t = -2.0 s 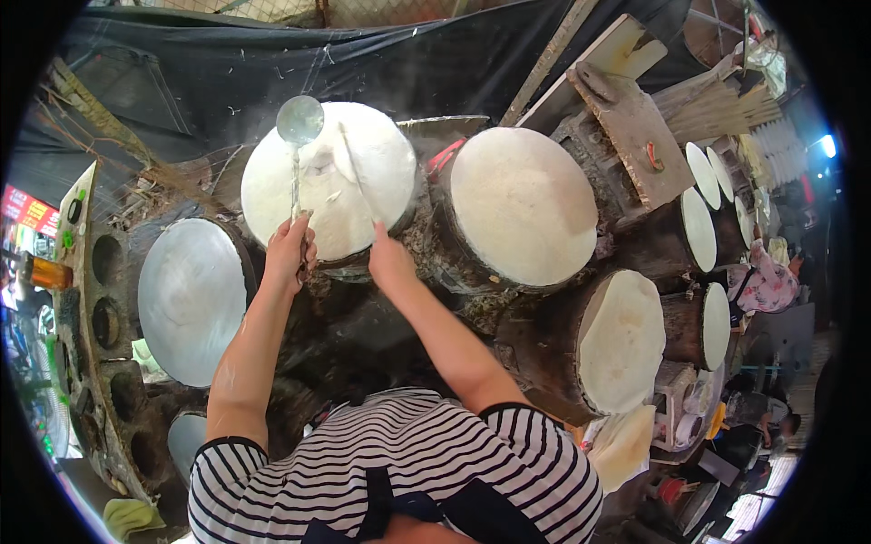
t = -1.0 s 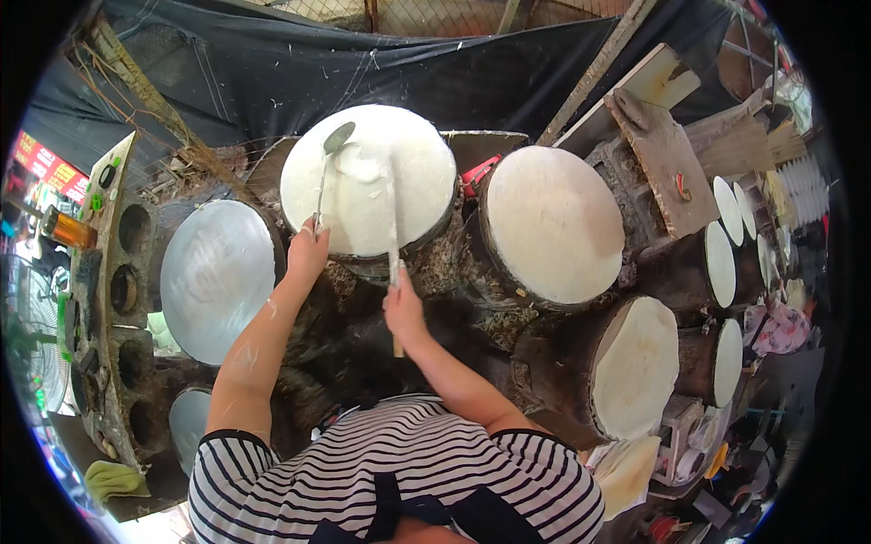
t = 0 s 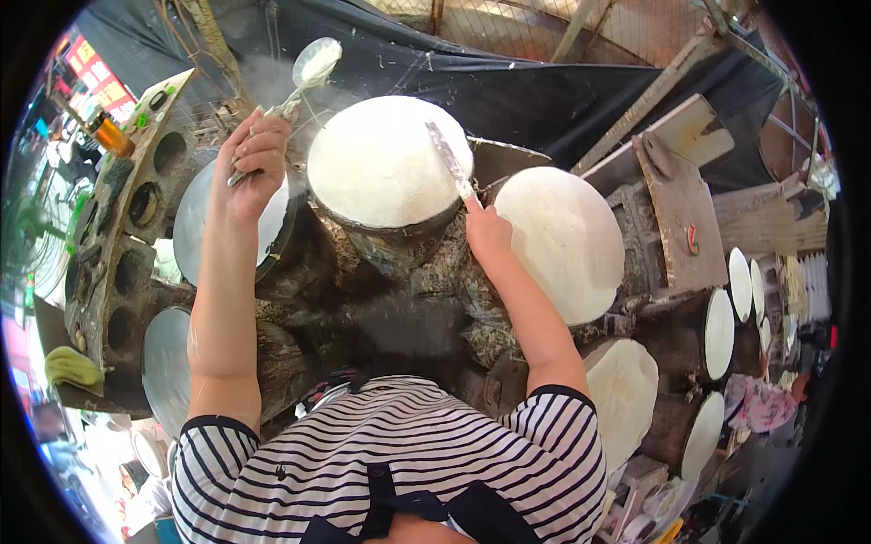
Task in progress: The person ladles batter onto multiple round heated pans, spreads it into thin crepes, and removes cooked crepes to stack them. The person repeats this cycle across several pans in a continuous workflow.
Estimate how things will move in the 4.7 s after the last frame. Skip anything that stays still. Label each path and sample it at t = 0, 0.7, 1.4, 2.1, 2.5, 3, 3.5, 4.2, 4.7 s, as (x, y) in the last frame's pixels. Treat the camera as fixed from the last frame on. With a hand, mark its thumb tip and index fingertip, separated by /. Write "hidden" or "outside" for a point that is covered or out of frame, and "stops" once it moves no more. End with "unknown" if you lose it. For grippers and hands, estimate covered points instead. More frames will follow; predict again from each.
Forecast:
metal ladle: (298, 92) (87, 417) (261, 533) (254, 497) (210, 521) outside (223, 537) (120, 363) (168, 178)
long spatula with wooden handle: (450, 163) (432, 171) (238, 481) (251, 482) (205, 496) (136, 523) (164, 499) (250, 178) (290, 129)
left hand: (256, 109)/(250, 129) (109, 476)/(122, 492) (280, 535)/(285, 537) (271, 491)/(277, 491) (229, 527)/(231, 525) outside outside (131, 423)/(136, 417) (154, 219)/(161, 222)
right hand: (469, 220)/(470, 204) (450, 214)/(454, 197) (249, 465)/(247, 461) (259, 471)/(262, 467) (208, 478)/(209, 475) (132, 507)/(130, 510) (196, 482)/(186, 477) (277, 202)/(280, 199) (316, 153)/(317, 155)

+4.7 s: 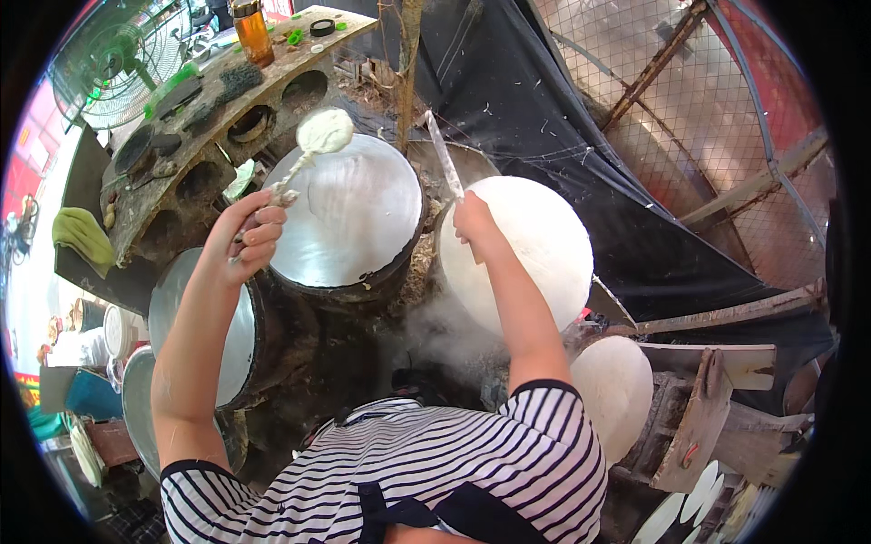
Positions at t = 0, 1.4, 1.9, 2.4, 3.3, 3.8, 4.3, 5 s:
metal ladle: (306, 156) (353, 156) (308, 138) (277, 131) (249, 173) (235, 178) (224, 186) (207, 206)
long spatula with wooden handle: (448, 163) (403, 227) (379, 211) (391, 192) (353, 186) (355, 195) (325, 203) (322, 179)
left hand: (266, 193)/(273, 203) (332, 227)/(324, 206) (314, 212)/(303, 200) (305, 199)/(307, 203) (279, 242)/(282, 248) (265, 247)/(269, 255) (255, 256)/(264, 256) (238, 279)/(246, 290)
right hand: (460, 207)/(458, 206) (398, 272)/(407, 253) (388, 254)/(390, 236) (391, 238)/(394, 223) (371, 226)/(369, 207) (376, 227)/(373, 210) (374, 227)/(364, 215) (374, 190)/(362, 182)

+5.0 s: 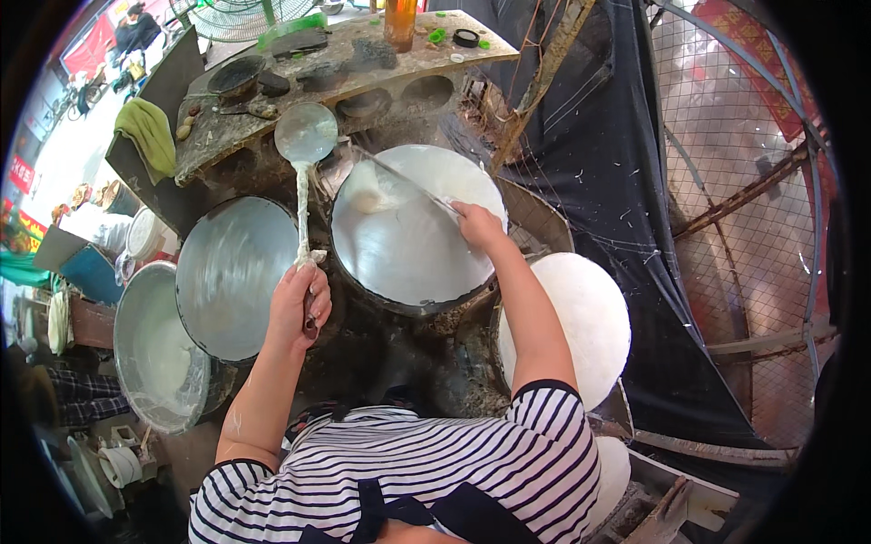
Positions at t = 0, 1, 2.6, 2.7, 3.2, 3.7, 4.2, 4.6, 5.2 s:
metal ladle: (302, 174) (279, 185) (328, 224) (333, 224) (415, 207) (423, 201) (408, 196) (411, 189) (407, 199)
long spatula with wooden handle: (415, 188) (427, 250) (391, 314) (385, 308) (424, 314) (440, 310) (446, 296) (498, 223) (478, 238)
left hand: (308, 262)/(312, 276) (281, 277)/(285, 287) (304, 299)/(302, 313) (308, 300)/(306, 315) (370, 259)/(365, 277) (392, 242)/(391, 253) (377, 245)/(380, 256) (375, 240)/(377, 251) (374, 250)/(376, 258)
right hand: (461, 220)/(452, 207) (487, 281)/(494, 264) (389, 327)/(371, 342) (382, 326)/(365, 342) (422, 331)/(403, 349) (441, 325)/(430, 347) (452, 334)/(461, 328) (495, 272)/(499, 270) (471, 298)/(485, 277)

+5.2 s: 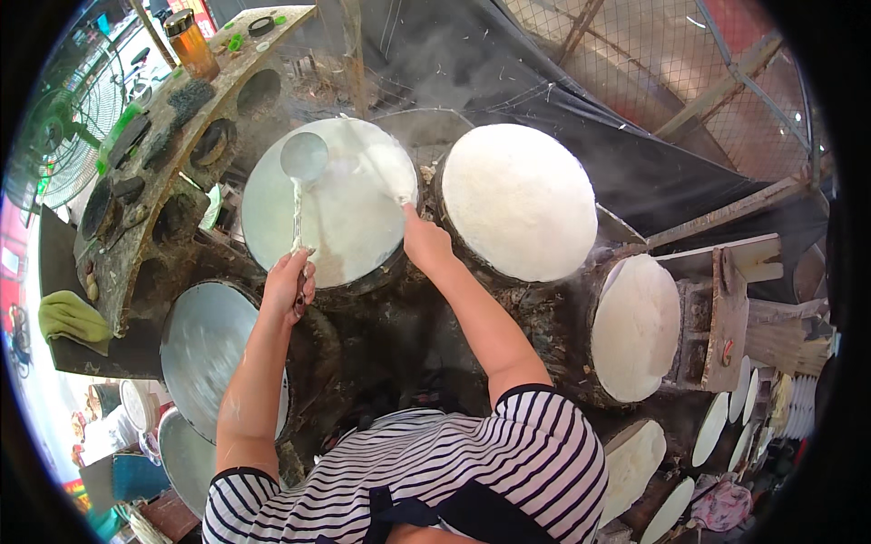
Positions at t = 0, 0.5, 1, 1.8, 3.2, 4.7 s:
metal ladle: (298, 188) (294, 190) (288, 181) (287, 182) (169, 483) (223, 487)
long spatula with wooden handle: (384, 174) (400, 158) (384, 180) (387, 244) (362, 275) (241, 478)
large round thin crepe: (633, 465) (633, 465) (633, 465) (633, 465) (633, 465) (618, 488)
left hand: (302, 251)/(310, 257) (308, 253)/(308, 265) (310, 255)/(308, 257) (298, 257)/(283, 242) (198, 520)/(206, 513) (231, 489)/(232, 487)
right hand: (416, 228)/(415, 202) (430, 224)/(429, 192) (401, 250)/(399, 216) (390, 284)/(397, 257) (385, 333)/(387, 306) (628, 441)/(625, 440)

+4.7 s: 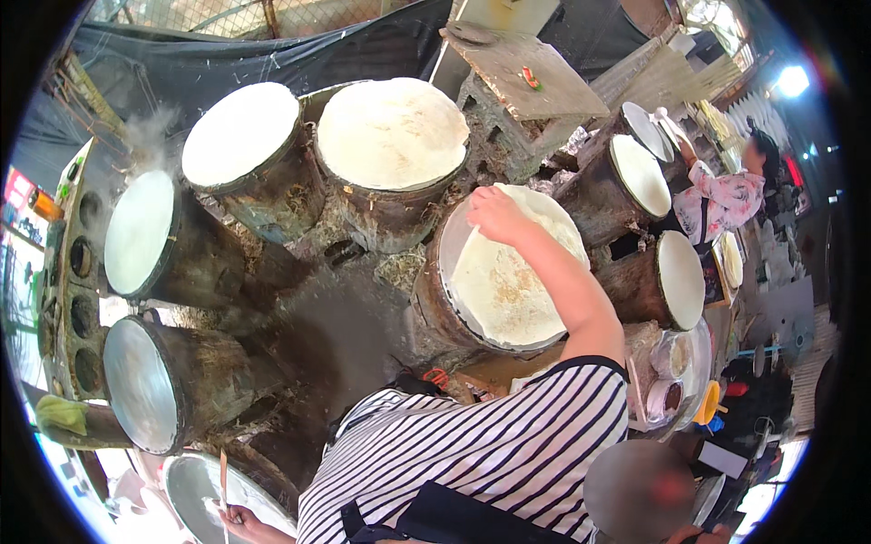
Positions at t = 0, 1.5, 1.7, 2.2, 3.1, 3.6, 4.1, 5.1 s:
metal ladle: (214, 510) (213, 490) (220, 500) (231, 510) (225, 521) (223, 522) (210, 504) (232, 530)
long spatula with wooden handle: (223, 495) (224, 470) (230, 477) (241, 499) (242, 517) (235, 515) (218, 492) (254, 533)
large round thin crepe: (517, 272) (397, 161) (401, 162) (408, 143) (395, 206) (632, 368) (568, 420) (585, 387)
large round thin crepe: (392, 133) (392, 133) (392, 133) (336, 161) (335, 267) hidden hidden hidden
left hand: (221, 510)/(221, 508) (217, 479)/(219, 481) (220, 487)/(222, 489) (235, 514)/(236, 510) (232, 522)/(238, 527) (224, 516)/(228, 521) (215, 501)/(218, 504) (240, 542)/(240, 537)
right hand: (482, 222)/(479, 223) (409, 90)/(414, 86) (411, 92)/(413, 79) (416, 77)/(418, 75) (449, 229)/(461, 211) (671, 400)/(674, 391) (543, 462)/(547, 454) (411, 343)/(418, 328)

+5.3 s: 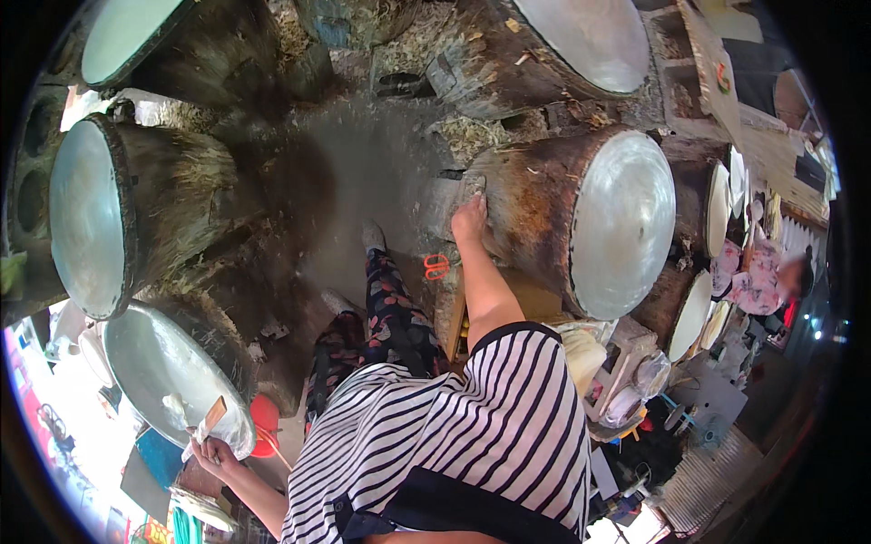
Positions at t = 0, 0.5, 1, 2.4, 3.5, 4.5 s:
metal ladle: (181, 415) (176, 405) (186, 401) (188, 404) (211, 407) (203, 386)
long spatula with wooden handle: (201, 428) (201, 419) (212, 428) (223, 410) (195, 373) (195, 365)
left hand: (190, 439)/(188, 428) (188, 431)/(186, 422) (200, 435)/(201, 433) (211, 433)/(210, 428) (233, 395)/(239, 394) (218, 369)/(222, 367)
right hand: (464, 204)/(479, 193) (463, 194)/(477, 184) (438, 81)/(446, 68) (432, 79)/(427, 82) (193, 346)/(195, 342) (196, 347)/(201, 340)

